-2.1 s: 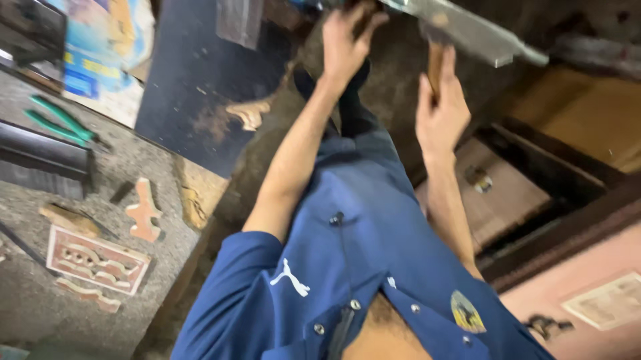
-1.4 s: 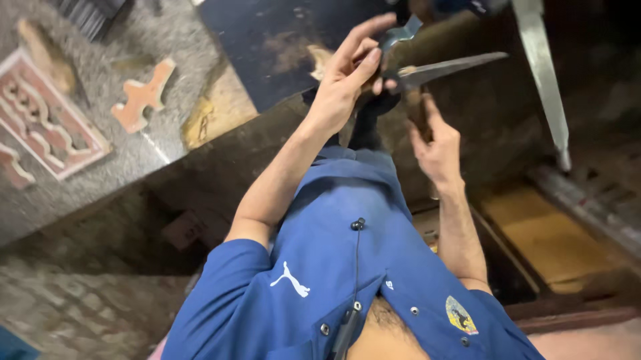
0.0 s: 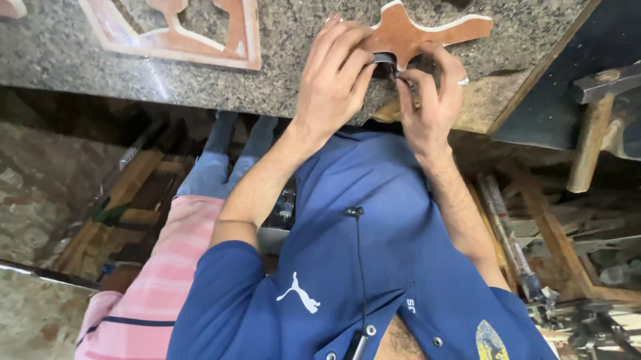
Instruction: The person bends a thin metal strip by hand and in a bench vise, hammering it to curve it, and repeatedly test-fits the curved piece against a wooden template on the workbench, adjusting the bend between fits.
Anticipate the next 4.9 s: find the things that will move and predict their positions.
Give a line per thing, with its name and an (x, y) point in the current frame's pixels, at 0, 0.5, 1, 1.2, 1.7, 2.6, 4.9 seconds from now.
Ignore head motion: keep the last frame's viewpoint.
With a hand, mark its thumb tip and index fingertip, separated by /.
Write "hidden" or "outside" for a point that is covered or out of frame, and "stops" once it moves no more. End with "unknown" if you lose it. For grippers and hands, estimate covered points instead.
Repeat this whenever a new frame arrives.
curved thin metal strip: (385, 60) (386, 59) (385, 59) (385, 59) (385, 64) outside hidden
steel lever handle of the blue bench vise: outside outside outside outside outside outside (579, 194)
left hand: (372, 64)/(368, 56) (373, 61)/(372, 53) (373, 60)/(371, 56) (373, 60)/(372, 53) (371, 64)/(374, 59) outside unknown
right hand: (400, 82)/(408, 75) (398, 78)/(409, 75) (395, 78)/(407, 75) (395, 73)/(406, 75) (391, 90)/(407, 84) outside (562, 230)/(568, 233)

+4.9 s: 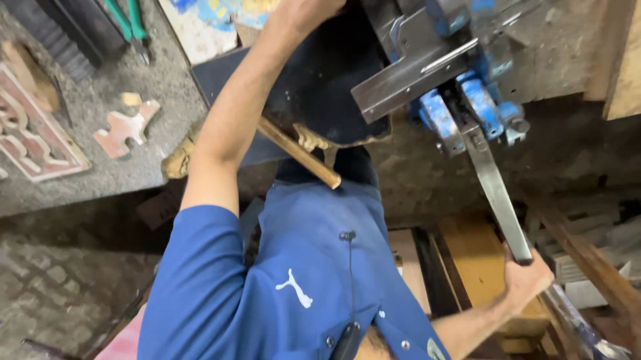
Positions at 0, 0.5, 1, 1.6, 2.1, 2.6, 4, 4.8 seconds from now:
curved thin metal strip: hidden hidden hidden (189, 115) (106, 151) (130, 142) (156, 143) (159, 143)
orange wooden template with curved notch: (126, 128) (126, 128) (126, 128) (126, 128) (126, 128) (138, 126) (144, 128) (151, 127)
steel lever handle of the blue bench vise: (497, 195) (496, 192) (495, 178) (482, 219) stops
right hand: (502, 240)/(516, 243) (495, 234)/(510, 236) (489, 222)/(507, 217) (199, 141)/(193, 126) (132, 144)/(144, 161) (171, 154)/(148, 131) (178, 147)/(166, 138) (180, 145)/(171, 135)

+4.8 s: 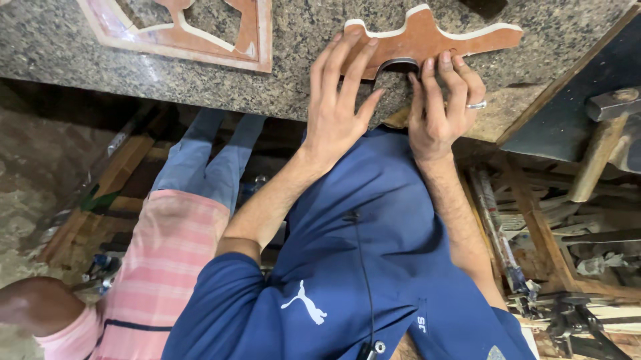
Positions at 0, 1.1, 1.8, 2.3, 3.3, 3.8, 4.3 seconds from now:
curved thin metal strip: (399, 63) (573, 149) outside (636, 191) (636, 192) outside outside
wooden-handled hammer: (607, 138) (597, 116) (601, 275) (601, 240) (619, 237) (602, 247) (573, 161)
left hand: (379, 90)/(371, 43) (515, 168)/(541, 160) (639, 219)/outside (627, 191)/(631, 183) (618, 191)/(626, 185) outside outside
right hand: (416, 74)/(428, 60) (581, 127)/(614, 131) (584, 269)/(578, 260) (578, 243)/(602, 246) (591, 234)/(626, 245) (581, 248)/(607, 254) (559, 175)/(598, 146)

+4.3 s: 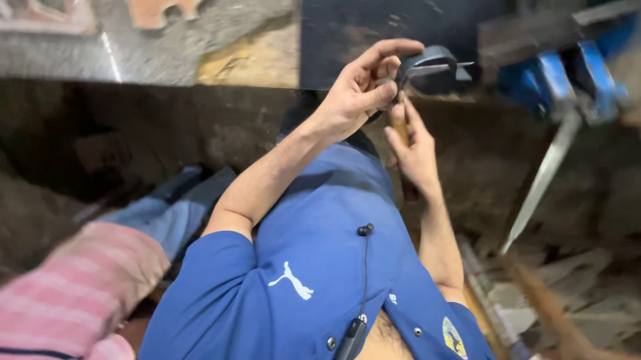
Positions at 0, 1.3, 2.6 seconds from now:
curved thin metal strip: (433, 55) (197, 25) (254, 19)
wooden-handled hammer: (400, 115) (397, 57) (397, 57)
orange wooden template with curved notch: (165, 8) outside outside
left hand: (399, 90)/(414, 46) (177, 40)/(167, 31) (183, 2)/outside
right hand: (391, 128)/(409, 94) (227, 40)/(223, 35) (250, 47)/(256, 45)

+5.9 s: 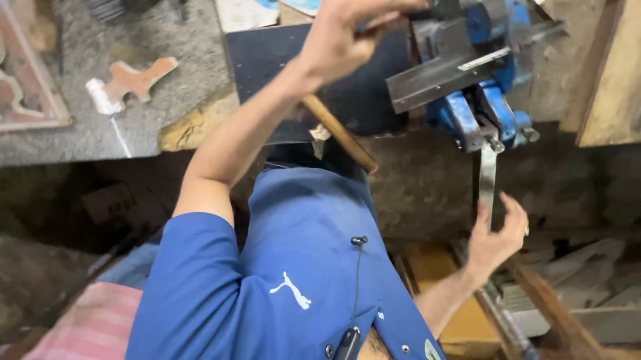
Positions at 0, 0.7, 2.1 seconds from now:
curved thin metal strip: (437, 10) (171, 86) (150, 97)
left hand: (384, 35)/(395, 17) (143, 112)/(120, 98) (139, 110)/(131, 116)
right hand: (480, 201)/(497, 198) (215, 97)/(213, 96) (181, 105)/(162, 78)

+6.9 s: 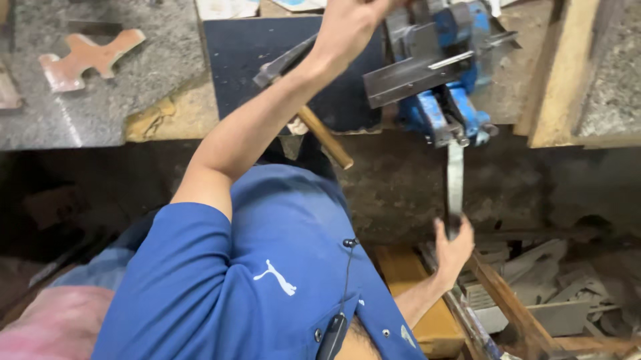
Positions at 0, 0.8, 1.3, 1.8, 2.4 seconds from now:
curved thin metal strip: hidden (130, 67) (123, 78) stops
orange wooden template with curved notch: (92, 58) (92, 58) (94, 55) (85, 52) (80, 50)
steel lever handle of the blue bench vise: (455, 188) (431, 193) stops
right hand: (442, 220)/(460, 215) (167, 76)/(159, 69) (150, 87)/(144, 80) (159, 88)/(139, 61) (153, 88)/(140, 60)

